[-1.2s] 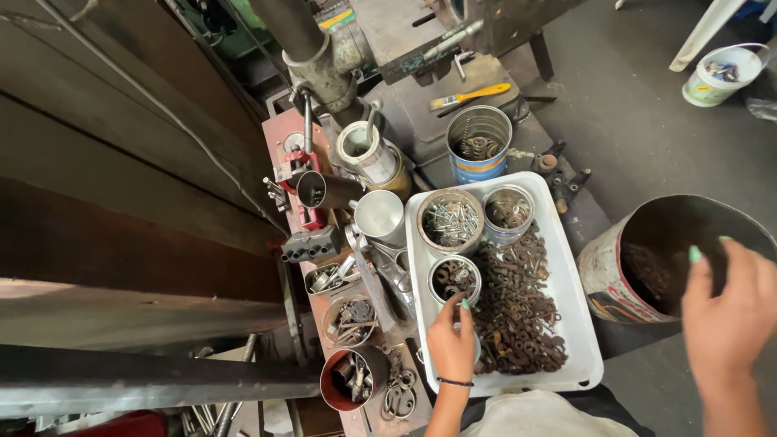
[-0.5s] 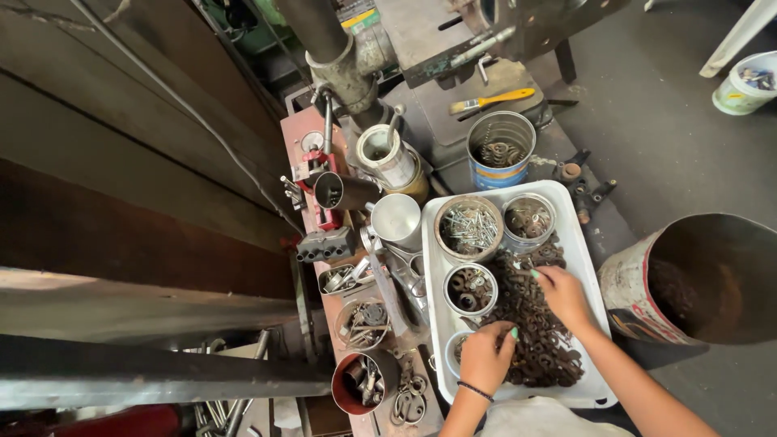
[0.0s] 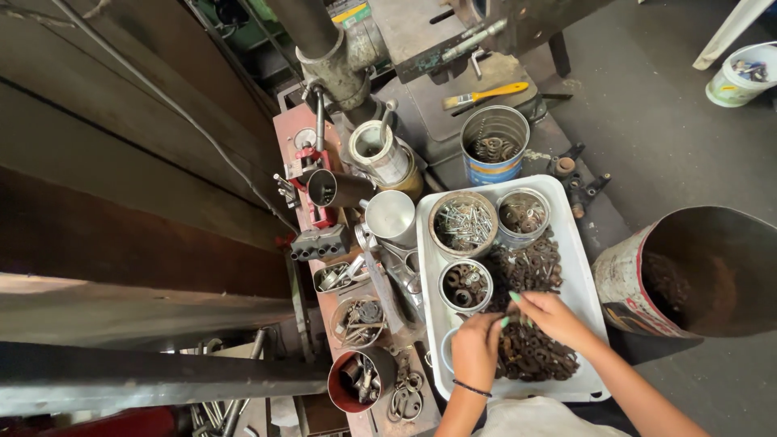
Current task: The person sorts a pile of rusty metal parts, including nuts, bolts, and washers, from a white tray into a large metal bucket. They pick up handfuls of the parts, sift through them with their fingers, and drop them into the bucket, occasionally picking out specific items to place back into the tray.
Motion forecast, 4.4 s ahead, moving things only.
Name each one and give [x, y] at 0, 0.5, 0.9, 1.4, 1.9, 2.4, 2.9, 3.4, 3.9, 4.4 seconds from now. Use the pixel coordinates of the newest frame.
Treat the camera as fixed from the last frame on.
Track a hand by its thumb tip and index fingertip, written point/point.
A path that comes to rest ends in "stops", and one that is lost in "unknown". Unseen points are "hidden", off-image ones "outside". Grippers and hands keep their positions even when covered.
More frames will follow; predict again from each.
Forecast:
flat rusty metal strip: [507, 317] [496, 314] [487, 306] [500, 312] [446, 346] [401, 373] [406, 374] [447, 352] stops
small bunch of rusty fasteners: hidden hidden [514, 272] [546, 297] hidden hidden hidden hidden hidden hidden
left hand: [501, 320]/[503, 317] [491, 320]/[499, 319] [483, 316]/[490, 305] [497, 321]/[502, 309] [422, 364]/[418, 348] [408, 397]/[404, 378] [412, 395]/[415, 377] [445, 367]/[454, 350] [448, 370]/[455, 352] [455, 362]/[457, 342]
right hand: [514, 302]/[507, 313] [523, 282]/[508, 267] [517, 275]/[512, 267] [552, 309]/[549, 290] [724, 282]/[739, 259] [516, 288]/[509, 273] [536, 285]/[529, 279] [576, 328]/[564, 318] [569, 264]/[558, 246] [542, 316]/[535, 296]

